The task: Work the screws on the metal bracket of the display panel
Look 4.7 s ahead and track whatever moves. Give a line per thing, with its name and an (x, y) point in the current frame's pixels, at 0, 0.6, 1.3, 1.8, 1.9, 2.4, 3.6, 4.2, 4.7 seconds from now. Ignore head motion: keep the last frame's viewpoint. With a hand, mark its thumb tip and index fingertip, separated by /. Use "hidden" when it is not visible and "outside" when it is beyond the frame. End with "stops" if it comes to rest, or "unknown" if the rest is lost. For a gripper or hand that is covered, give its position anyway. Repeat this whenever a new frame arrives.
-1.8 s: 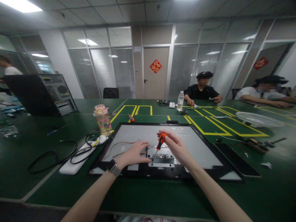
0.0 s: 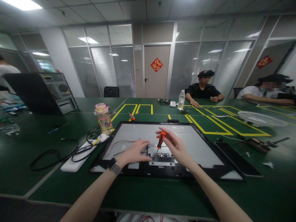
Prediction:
orange and black screwdriver: (160, 143) (170, 136) (180, 140) (178, 140) (178, 141) (177, 141) (172, 144) (175, 143) (176, 143)
right hand: (164, 139)/(159, 129) (172, 130)/(174, 122) (180, 130)/(181, 128) (178, 132)/(180, 129) (178, 133)/(180, 129) (179, 134)/(182, 130) (176, 139)/(171, 131) (179, 137)/(175, 128) (183, 132)/(177, 131)

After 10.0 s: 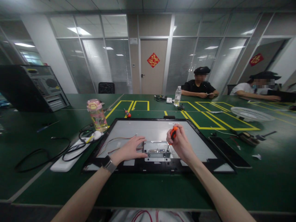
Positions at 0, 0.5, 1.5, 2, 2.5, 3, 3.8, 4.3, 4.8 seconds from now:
right hand: (176, 129)/(174, 128) (178, 128)/(173, 129) (176, 129)/(169, 131) (176, 129)/(171, 126) stops

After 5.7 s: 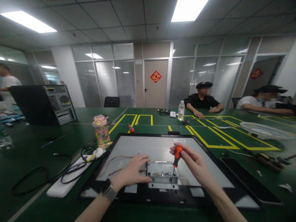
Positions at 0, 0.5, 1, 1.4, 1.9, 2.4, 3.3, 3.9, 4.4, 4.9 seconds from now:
right hand: (182, 151)/(174, 145) (181, 152)/(176, 146) (180, 153)/(177, 150) (178, 153)/(176, 149) (177, 155)/(174, 148) (180, 154)/(175, 147) (178, 156)/(175, 148) (182, 153)/(177, 151) stops

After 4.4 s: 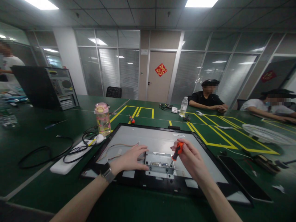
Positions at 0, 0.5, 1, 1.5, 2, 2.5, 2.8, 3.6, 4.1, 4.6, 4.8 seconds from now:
right hand: (183, 145)/(178, 143) (183, 146)/(176, 145) (184, 147)/(179, 148) (183, 147)/(179, 146) (184, 146)/(178, 142) (183, 146)/(177, 141) (181, 149)/(177, 147) (182, 146)/(176, 141) (181, 146)/(176, 138) (177, 149)/(175, 141) (182, 147)/(177, 140)

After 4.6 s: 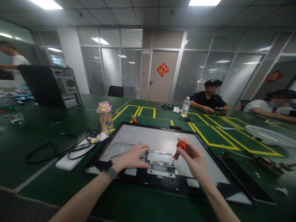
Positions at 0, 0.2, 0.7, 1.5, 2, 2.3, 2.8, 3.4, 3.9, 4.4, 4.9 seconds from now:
right hand: (179, 148)/(177, 141) (184, 146)/(179, 140) (182, 147)/(180, 144) (182, 149)/(177, 146) (180, 147)/(177, 141) (183, 146)/(178, 141) (183, 146)/(180, 141) (183, 146)/(178, 141) (182, 146)/(177, 140) (184, 146)/(178, 141) (182, 150)/(180, 147)

